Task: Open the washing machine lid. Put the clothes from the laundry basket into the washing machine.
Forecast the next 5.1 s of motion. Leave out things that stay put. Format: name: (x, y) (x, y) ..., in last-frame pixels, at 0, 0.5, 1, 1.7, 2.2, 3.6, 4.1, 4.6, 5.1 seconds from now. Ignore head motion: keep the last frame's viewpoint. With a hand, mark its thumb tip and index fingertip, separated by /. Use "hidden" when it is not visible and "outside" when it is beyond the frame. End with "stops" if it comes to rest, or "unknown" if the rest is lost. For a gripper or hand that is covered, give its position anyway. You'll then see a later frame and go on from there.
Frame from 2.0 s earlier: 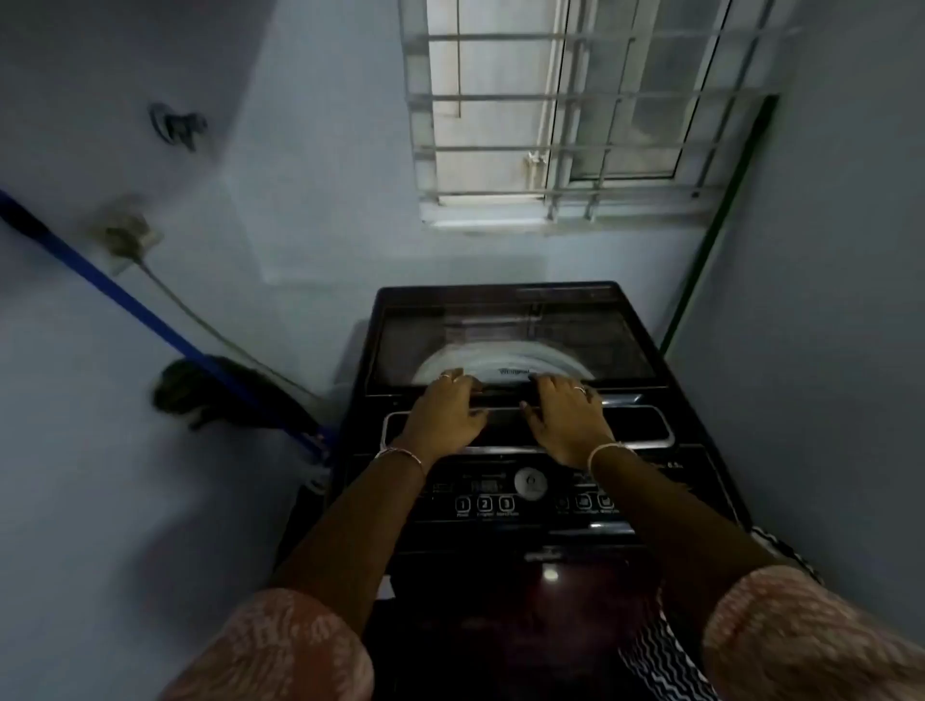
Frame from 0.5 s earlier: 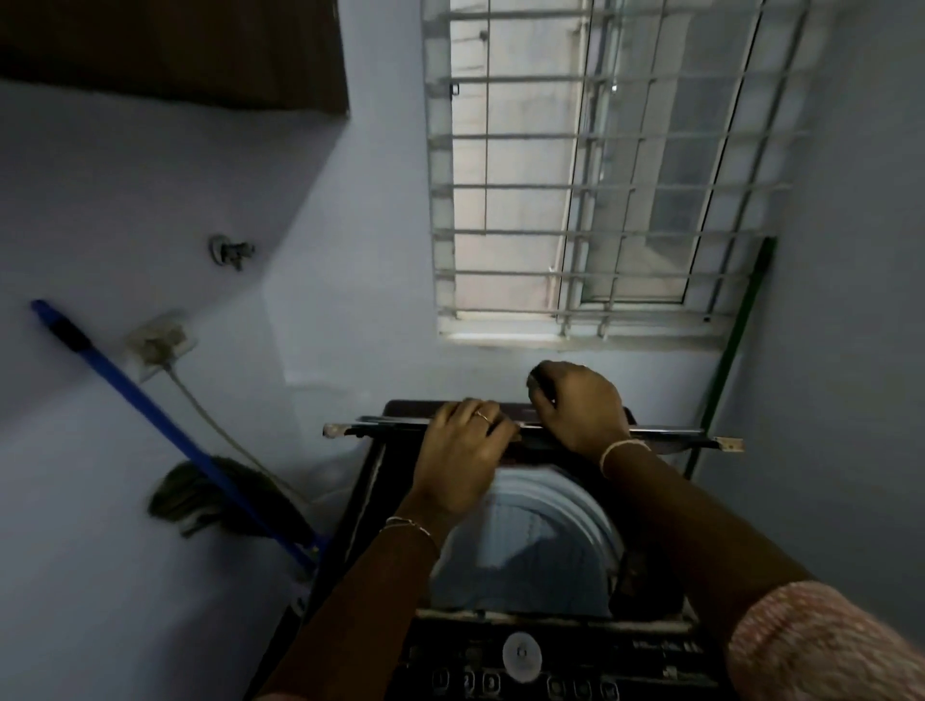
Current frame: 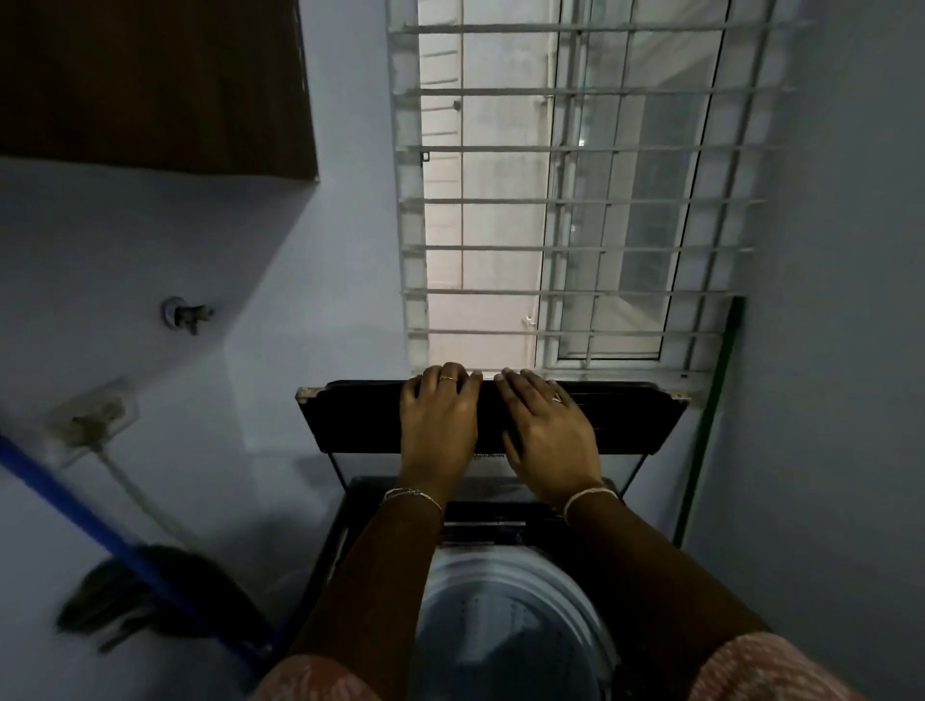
glass washing machine lid with black frame: (491, 448) (487, 417) (486, 417) (481, 413) stops
left hand: (465, 407)/(472, 380) (472, 363)/(473, 318) (477, 365)/(471, 319) (485, 377)/(468, 335) (589, 522)/(558, 466) outside outside outside outside
right hand: (506, 429)/(505, 384) (479, 370)/(490, 319) (477, 369)/(489, 322) (483, 384)/(493, 337) (592, 526)/(610, 464) outside outside outside outside

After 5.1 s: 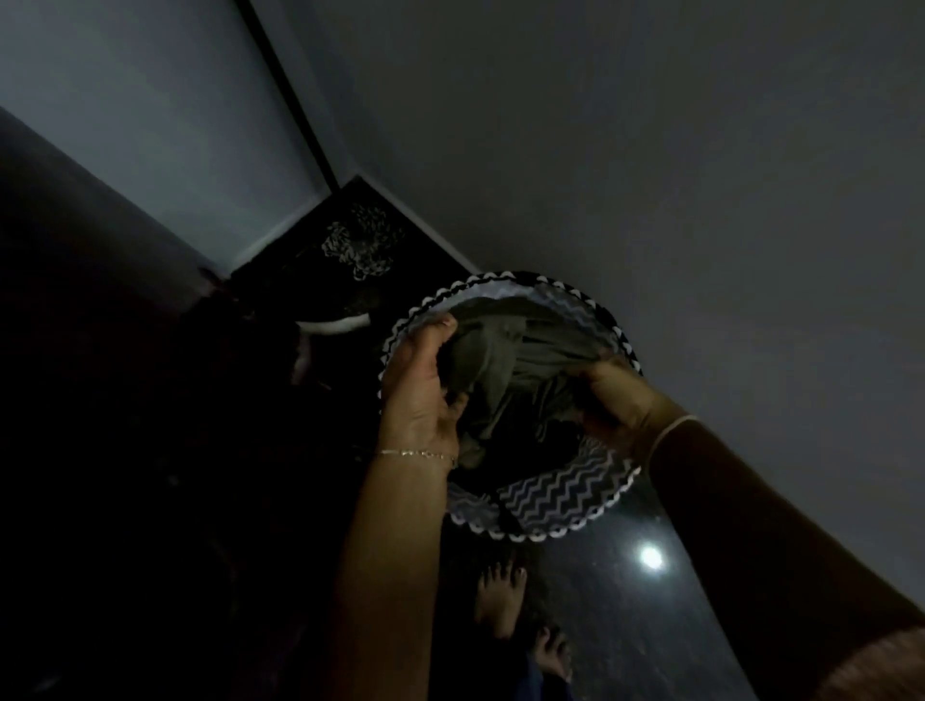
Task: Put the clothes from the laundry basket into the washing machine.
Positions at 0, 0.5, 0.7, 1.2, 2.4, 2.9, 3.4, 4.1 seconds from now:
dark olive green garment: (517, 376) (568, 344) (555, 349) (603, 313) hidden hidden outside outside
left hand: (458, 318)/(463, 315) (573, 300)/(551, 307) (551, 304)/(544, 314) (506, 238)/(575, 273) unknown
right hand: (545, 363)/(526, 344) (565, 323)/(528, 317) (582, 351)/(553, 313) (714, 325)/(607, 326) unknown

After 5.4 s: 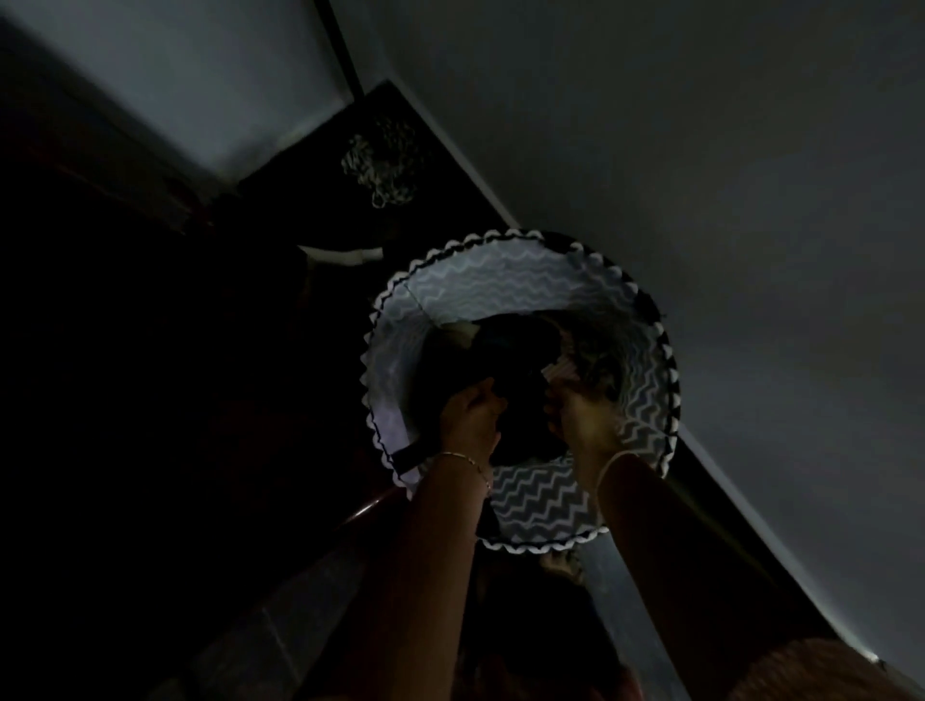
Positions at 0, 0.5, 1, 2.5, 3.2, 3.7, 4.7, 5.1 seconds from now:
navy striped garment: (513, 354) (516, 353) (519, 351) (530, 318) (532, 355) (495, 369) outside outside

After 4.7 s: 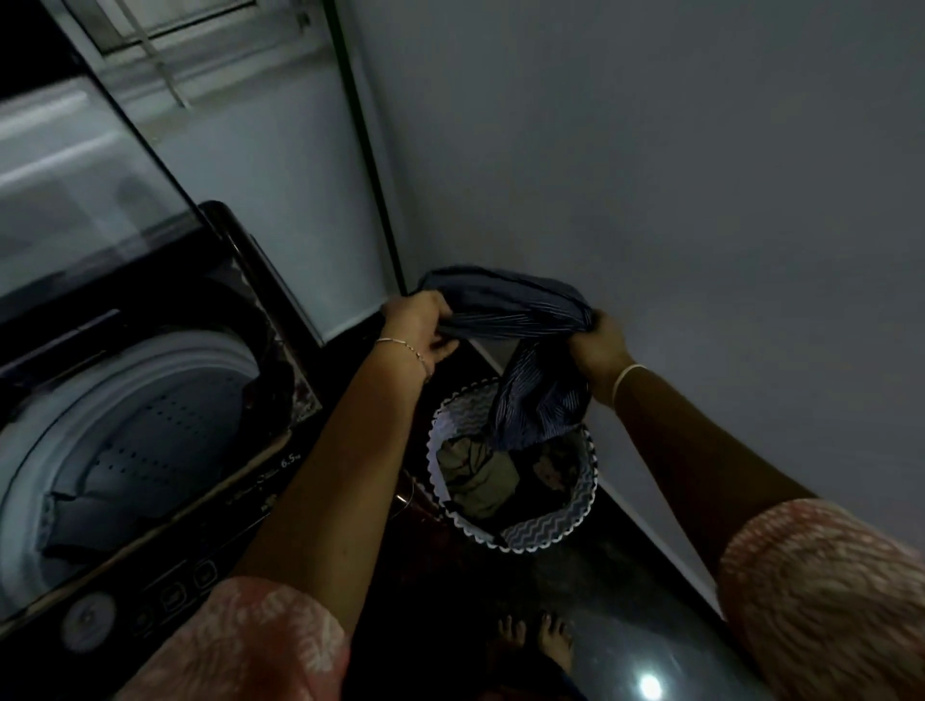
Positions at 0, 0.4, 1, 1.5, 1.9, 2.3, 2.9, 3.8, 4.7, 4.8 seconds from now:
navy striped garment: (528, 332) (534, 322) (503, 318) (523, 276) (531, 283) (532, 266) (525, 217) (508, 279) (206, 273) (141, 301)
left hand: (448, 314)/(439, 307) (574, 373)/(496, 288) (508, 301)/(484, 300) (495, 242)/(532, 254) (485, 272)/(523, 297) (492, 258)/(525, 275) (462, 235)/(491, 238) (466, 270)/(486, 291) (194, 281)/(228, 268) (129, 302)/(167, 290)
right hand: (562, 338)/(557, 319) (553, 305)/(547, 287) (577, 295)/(561, 288) (527, 337)/(519, 336) (565, 279)/(533, 280) (556, 276)/(544, 280) (510, 355)/(513, 329) (556, 240)/(515, 244) (261, 184)/(200, 198) (198, 221)/(125, 236)

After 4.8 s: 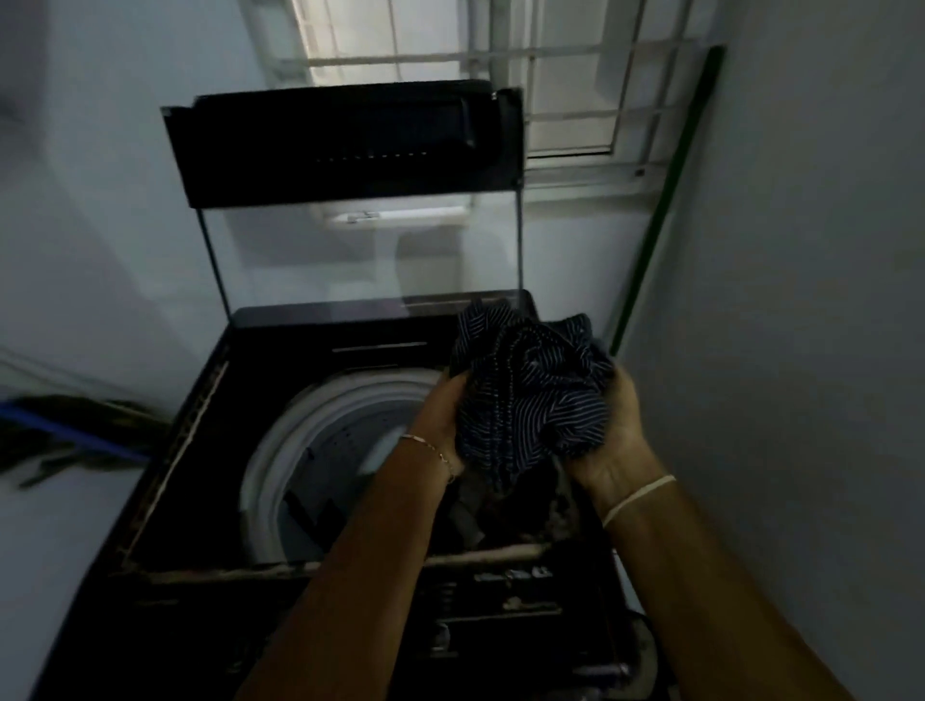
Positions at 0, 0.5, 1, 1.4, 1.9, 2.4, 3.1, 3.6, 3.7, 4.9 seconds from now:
navy striped garment: (528, 390) (372, 435) (370, 476) (399, 509) hidden hidden hidden hidden hidden hidden
beige khaki garment: (640, 658) (640, 658) (640, 658) (640, 658) (640, 658) (640, 658) (629, 638) (642, 660) (644, 651) (788, 658)
left hand: (489, 370)/(508, 369) (362, 434)/(367, 415) (349, 451)/(357, 453) (411, 406)/(425, 407) (747, 490)/(767, 499) (730, 655)/(746, 658) (649, 671)/(632, 655) (637, 657)/(629, 651) (635, 647)/(630, 641) (779, 591)/(770, 582)
right hand: (585, 342)/(538, 336) (408, 397)/(374, 404) (411, 430)/(392, 440) (450, 405)/(437, 402) (794, 502)/(785, 500) (781, 692)/(769, 686) (690, 677)/(680, 679) (681, 672)/(678, 676) (683, 667)/(680, 671) (767, 624)/(802, 615)

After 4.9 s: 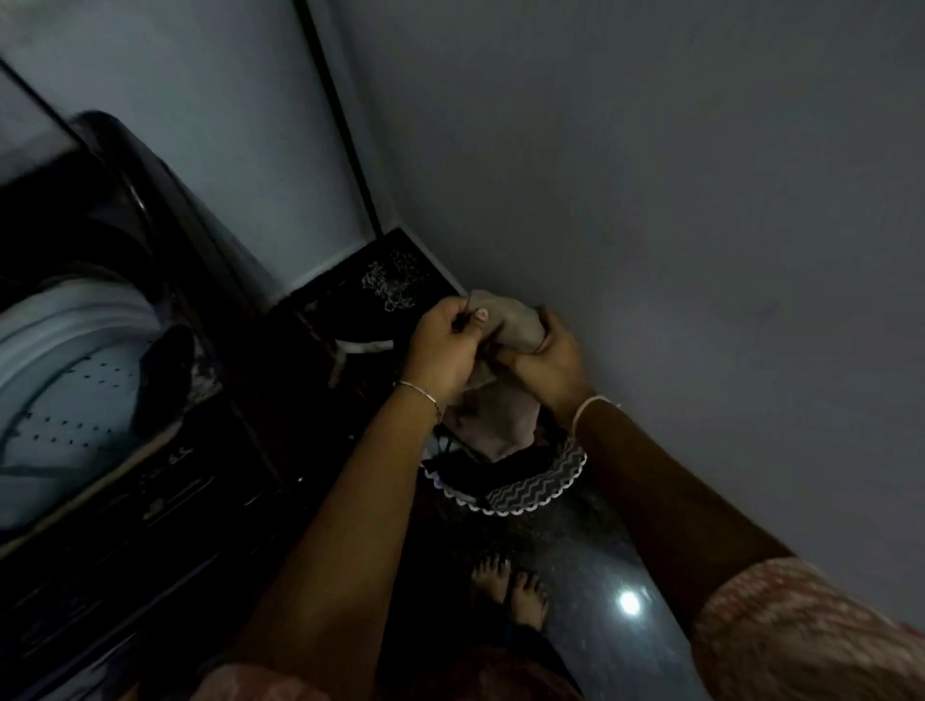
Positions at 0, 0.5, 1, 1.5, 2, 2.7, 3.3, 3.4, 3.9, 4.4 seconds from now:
beige khaki garment: (499, 369) (533, 351) (529, 310) (503, 306) (419, 301) (422, 327) (448, 289) (455, 294) (476, 275) (467, 201)
left hand: (481, 315)/(481, 310) (549, 401)/(467, 290) (581, 378)/(468, 271) (447, 315)/(429, 282) (351, 256)/(402, 251) (441, 329)/(479, 279) (445, 251)/(466, 259) (439, 241)/(455, 247) (349, 251)/(386, 250) (385, 237)/(352, 226)
right hand: (484, 349)/(508, 324) (538, 251)/(553, 246) (574, 187)/(538, 203) (578, 159)/(536, 175) (499, 226)/(486, 216) (453, 239)/(477, 276) (538, 344)/(536, 344) (558, 361)/(517, 368) (687, 310)/(575, 264) (593, 133)/(504, 152)

